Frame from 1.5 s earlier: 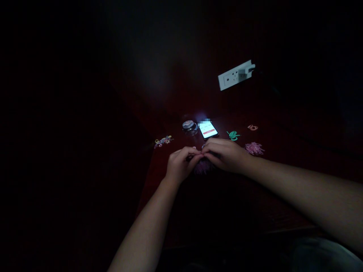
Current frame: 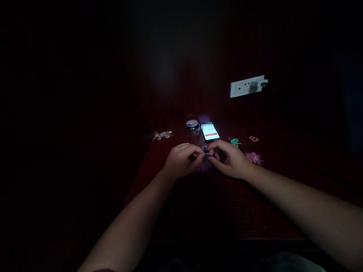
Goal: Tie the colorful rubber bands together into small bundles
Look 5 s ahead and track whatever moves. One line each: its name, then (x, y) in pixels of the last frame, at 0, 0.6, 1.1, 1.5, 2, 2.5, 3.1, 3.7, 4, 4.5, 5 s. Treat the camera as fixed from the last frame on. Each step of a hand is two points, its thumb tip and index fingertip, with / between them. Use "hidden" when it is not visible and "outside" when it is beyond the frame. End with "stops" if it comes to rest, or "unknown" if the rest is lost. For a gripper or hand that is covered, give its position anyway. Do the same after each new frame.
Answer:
left hand: (204, 156)/(203, 156) (200, 154)/(200, 155) (201, 157)/(201, 159) (203, 157)/(202, 159) (201, 159)/(201, 161) (204, 163)/(202, 164) (203, 160)/(202, 163) (194, 151)/(194, 153) (190, 148)/(190, 150) (198, 155)/(198, 156) (201, 157)/(201, 158)
right hand: (210, 159)/(208, 153) (213, 159)/(214, 158) (211, 159)/(211, 158) (208, 162)/(209, 160) (212, 154)/(213, 158) (208, 161)/(211, 166) (208, 159)/(210, 165) (210, 162)/(211, 169) (210, 163)/(212, 170) (209, 158)/(207, 155) (210, 155)/(210, 158)

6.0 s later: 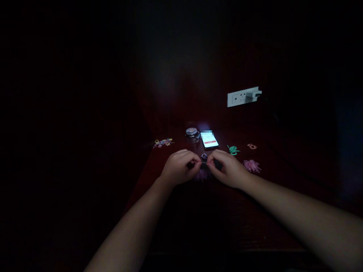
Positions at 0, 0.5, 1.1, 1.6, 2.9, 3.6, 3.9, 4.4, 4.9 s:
yellow-green rubber band: (204, 162) (204, 164) (196, 174) (166, 184) (164, 180) (164, 179) (168, 181) (172, 178) hidden
left hand: (200, 164)/(199, 165) (200, 165)/(199, 166) (192, 174)/(191, 178) (161, 187)/(161, 188) (160, 179)/(164, 176) (161, 179)/(163, 176) (165, 182)/(167, 178) (170, 180)/(170, 178) (161, 165)/(163, 164)

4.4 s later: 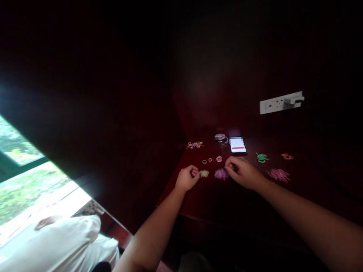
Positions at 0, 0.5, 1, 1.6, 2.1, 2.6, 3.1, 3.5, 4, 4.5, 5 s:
pink rubber band: hidden hidden hidden (200, 147) (224, 162) stops
left hand: (199, 174)/(199, 172) (192, 162)/(194, 162) (200, 151)/(200, 148) (200, 150)/(201, 150) (221, 164)/(223, 164) (224, 165)/(226, 165) stops
right hand: (227, 168)/(229, 170) (227, 168)/(229, 171) (230, 168)/(230, 171) (231, 166)/(231, 168) (228, 165)/(227, 163) (229, 164)/(229, 165) (231, 165)/(231, 168) (230, 165)/(231, 167) (230, 167)/(228, 163) (232, 166)/(231, 166) (229, 165)/(228, 164)

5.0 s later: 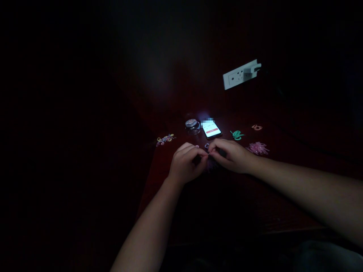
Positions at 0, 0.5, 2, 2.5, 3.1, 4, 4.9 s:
right hand: (211, 155)/(210, 154) (215, 153)/(216, 154) (212, 157)/(211, 156) (214, 156)/(214, 156) (215, 156)/(215, 157) (216, 157)/(217, 158) (211, 161)/(211, 159)

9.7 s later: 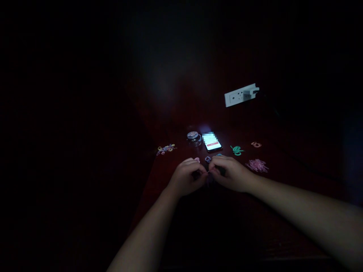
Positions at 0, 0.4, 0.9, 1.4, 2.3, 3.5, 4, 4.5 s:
pink rubber band: (208, 172) (209, 172) (207, 170) (206, 169) (256, 153) hidden hidden hidden
left hand: (206, 174)/(206, 177) (206, 174)/(204, 176) (203, 170)/(202, 173) (197, 166)/(196, 168) (177, 162)/(177, 162) (173, 155)/(173, 152) (174, 147)/(174, 149) (164, 152)/(167, 151)
right hand: (214, 172)/(213, 175) (213, 171)/(214, 174) (214, 171)/(216, 174) (213, 171)/(215, 176) (260, 154)/(262, 156) (256, 147)/(259, 149) (257, 143)/(260, 146) (255, 142)/(255, 144)

